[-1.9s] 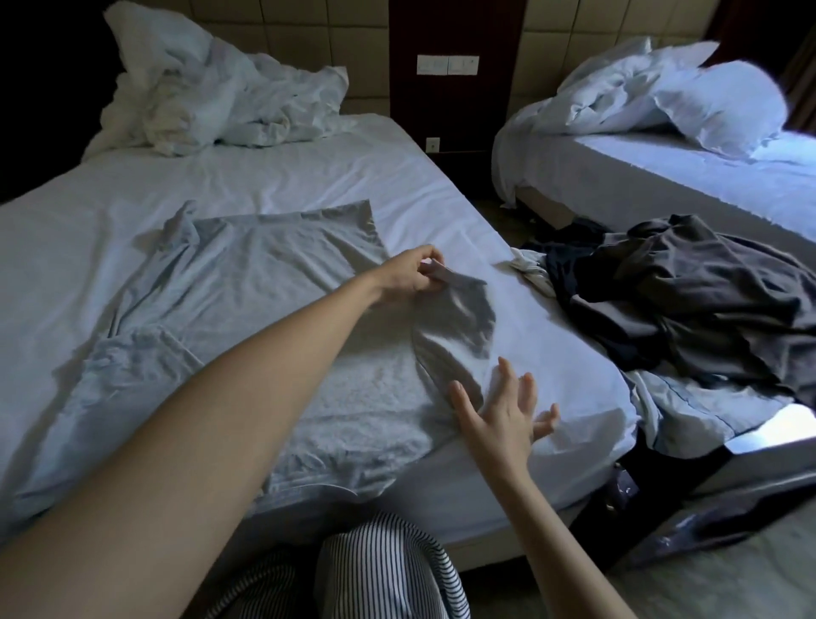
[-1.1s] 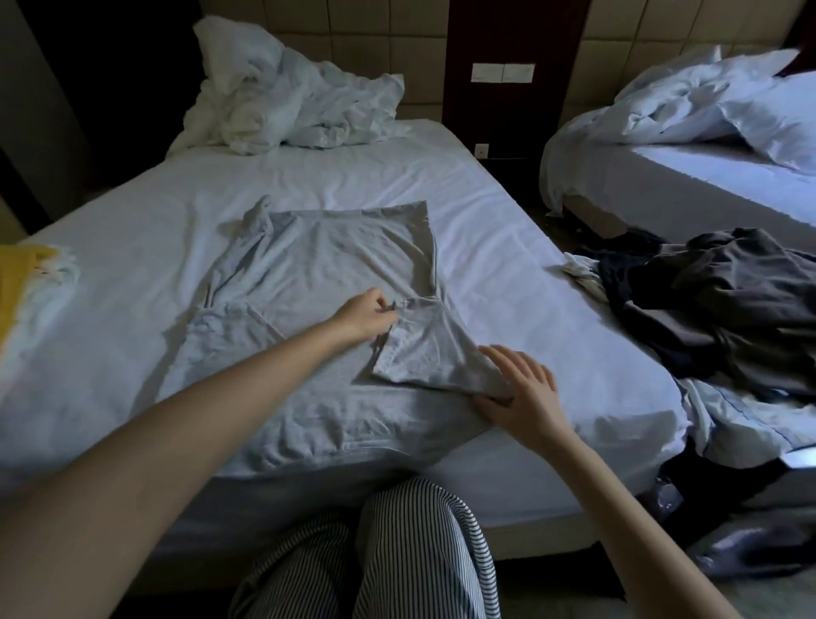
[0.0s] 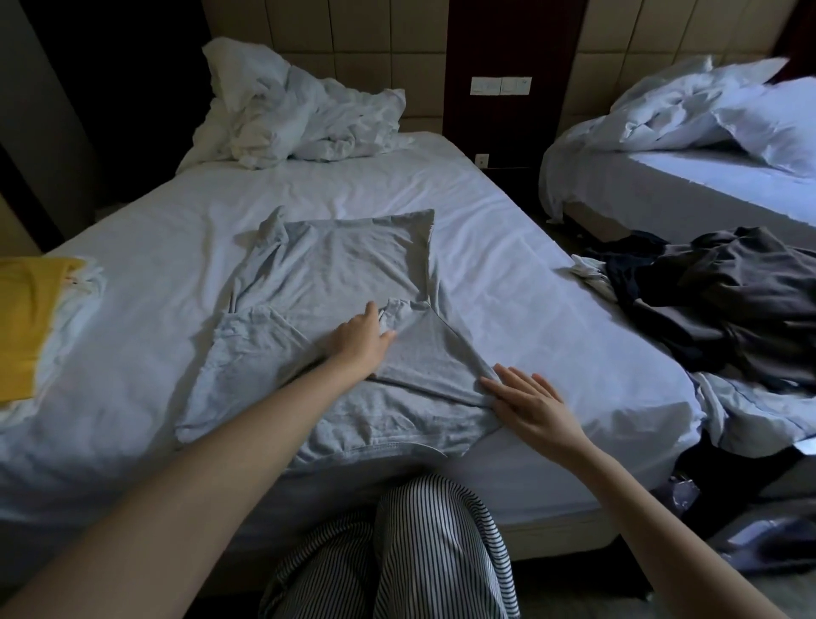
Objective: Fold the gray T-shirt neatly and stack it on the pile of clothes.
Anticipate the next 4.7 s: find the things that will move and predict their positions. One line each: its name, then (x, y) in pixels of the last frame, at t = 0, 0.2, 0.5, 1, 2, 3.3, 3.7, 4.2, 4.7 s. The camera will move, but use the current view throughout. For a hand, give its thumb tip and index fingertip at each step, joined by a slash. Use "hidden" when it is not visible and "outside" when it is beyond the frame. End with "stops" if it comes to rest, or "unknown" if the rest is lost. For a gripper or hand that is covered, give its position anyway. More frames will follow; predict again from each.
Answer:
gray T-shirt: (338, 329) (337, 330) (337, 330) (337, 330) (328, 340) (323, 392) (339, 353) (345, 377) (347, 371)
left hand: (391, 330)/(371, 317) (432, 318)/(431, 288) (445, 352)/(443, 329) (348, 406)/(353, 371) (206, 420)/(223, 402) (175, 311)/(148, 347) (232, 248)/(215, 266) (232, 282)/(226, 283) (192, 268)/(193, 286)
right hand: (492, 406)/(482, 366) (473, 432)/(471, 367) (464, 432)/(457, 378) (459, 453)/(439, 399) (469, 403)/(468, 407) (419, 268)/(451, 303) (390, 221)/(406, 245) (415, 263)/(427, 261) (433, 255)/(435, 256)

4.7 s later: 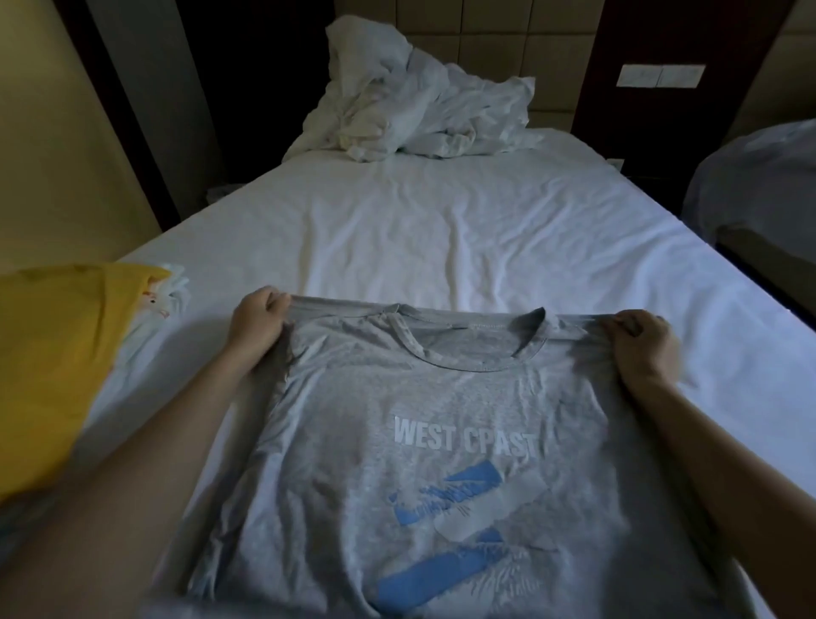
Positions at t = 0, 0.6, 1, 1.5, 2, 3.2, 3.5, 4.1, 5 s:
gray T-shirt: (459, 462) (466, 462) (462, 443) (461, 452) (452, 465) (501, 502) (600, 478) (632, 475) (595, 484)
left hand: (285, 295)/(282, 318) (294, 305)/(283, 313) (256, 392)/(245, 411) (215, 457)/(196, 493) (203, 494)/(204, 509) (287, 460)/(286, 458) (739, 461)/(694, 423) outside/(589, 540) (623, 443)/(607, 444)
right hand: (613, 319)/(612, 319) (638, 323)/(661, 319) (699, 432)/(708, 457) (803, 584)/(786, 601) outside outside outside (782, 606)/outside (694, 542)/(656, 471)

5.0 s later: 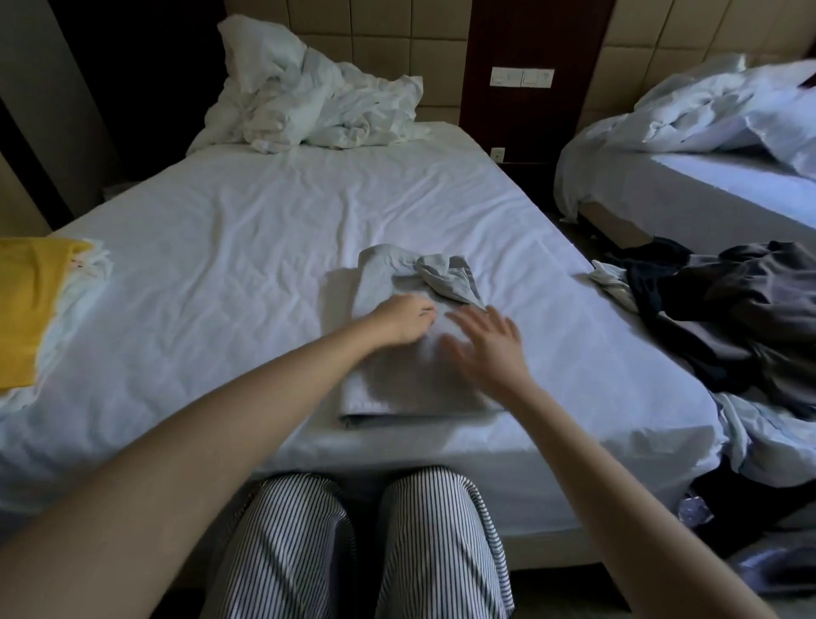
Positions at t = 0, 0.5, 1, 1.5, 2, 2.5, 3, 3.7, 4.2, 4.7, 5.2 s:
gray T-shirt: (414, 345) (414, 345) (414, 345) (414, 345) (414, 345) (413, 341) (297, 341) outside outside outside outside
left hand: (432, 313)/(431, 321) (473, 282)/(472, 267) (425, 280)/(423, 272) (423, 332)/(425, 308) (387, 316)/(348, 302) (385, 313)/(368, 302) (257, 293)/(265, 261) outside outside outside (85, 252)/(31, 270)
right hand: (444, 338)/(446, 322) (442, 357)/(441, 344) (443, 361)/(442, 342) (443, 359)/(439, 341) (456, 307)/(495, 304) (435, 304)/(447, 301) (331, 283)/(373, 277) (77, 293)/(110, 248) outside/(44, 253) outside outside

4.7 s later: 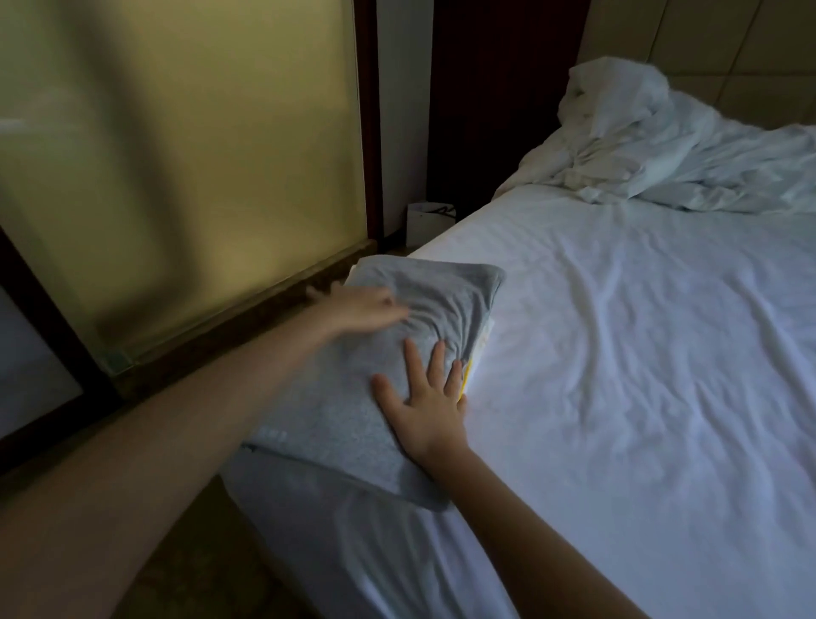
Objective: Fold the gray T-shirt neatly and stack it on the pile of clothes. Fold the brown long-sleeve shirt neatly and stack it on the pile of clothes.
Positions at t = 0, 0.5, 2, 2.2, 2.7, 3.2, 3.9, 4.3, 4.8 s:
left hand: (420, 297)/(396, 303) (476, 300)/(414, 299) (755, 491)/(740, 499) outside unknown
right hand: (373, 376)/(406, 335) (407, 383)/(416, 337) outside/(806, 518) outside unknown

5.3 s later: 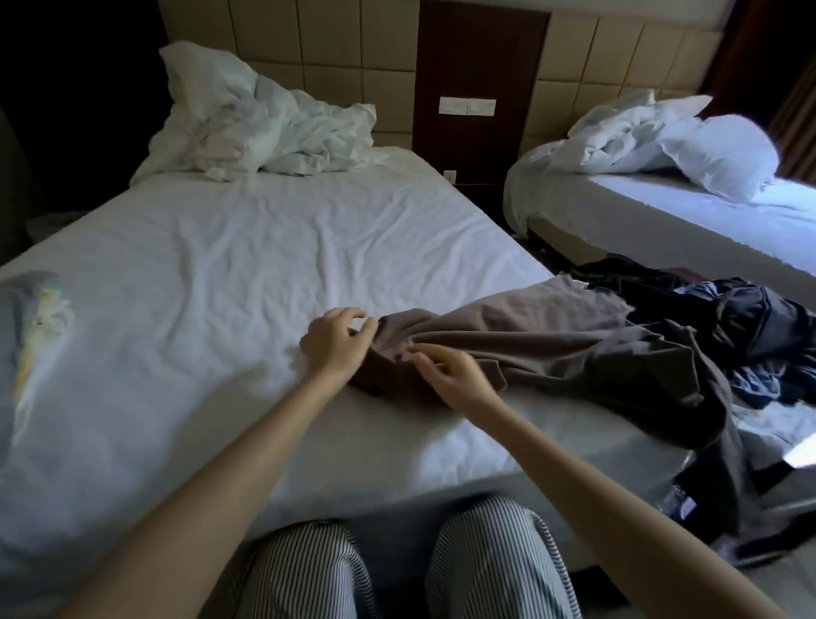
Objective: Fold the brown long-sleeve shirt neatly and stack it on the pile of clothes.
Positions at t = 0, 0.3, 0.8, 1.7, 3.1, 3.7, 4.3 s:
brown long-sleeve shirt: (561, 347) (544, 347) (565, 357) (475, 347) (432, 215) (378, 218) (368, 265)
left hand: (370, 316)/(365, 319) (530, 343)/(511, 324) (575, 315)/(566, 323) (380, 279)/(395, 284) (328, 105)/(307, 111) (188, 45)/(189, 54) (194, 244)/(203, 237)
right hand: (414, 355)/(405, 349) (574, 339)/(598, 309) (549, 395)/(547, 366) (511, 312)/(563, 289) (540, 153)/(551, 157) (500, 76)/(508, 53) (507, 224)/(491, 208)

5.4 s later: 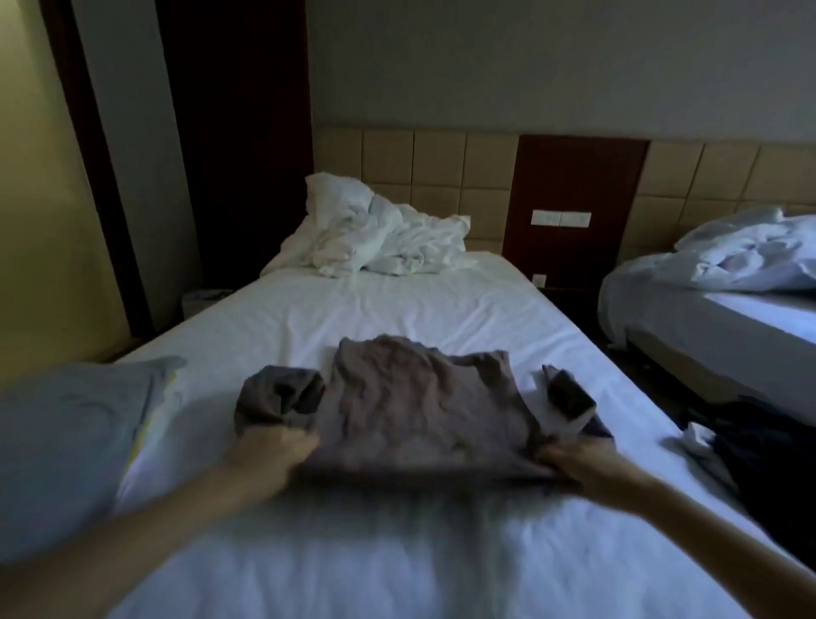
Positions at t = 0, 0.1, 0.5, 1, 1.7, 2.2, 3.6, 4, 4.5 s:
brown long-sleeve shirt: (423, 411) (421, 450) (422, 465) (416, 531) (415, 499) (419, 500) (406, 486) (406, 491) (450, 483)
right hand: (539, 494)/(543, 475) (543, 550)/(530, 509) (508, 580)/(516, 554) outside (513, 582)/outside (511, 586)/(527, 570) outside/(271, 522) outside/(226, 546) (406, 514)/(408, 527)

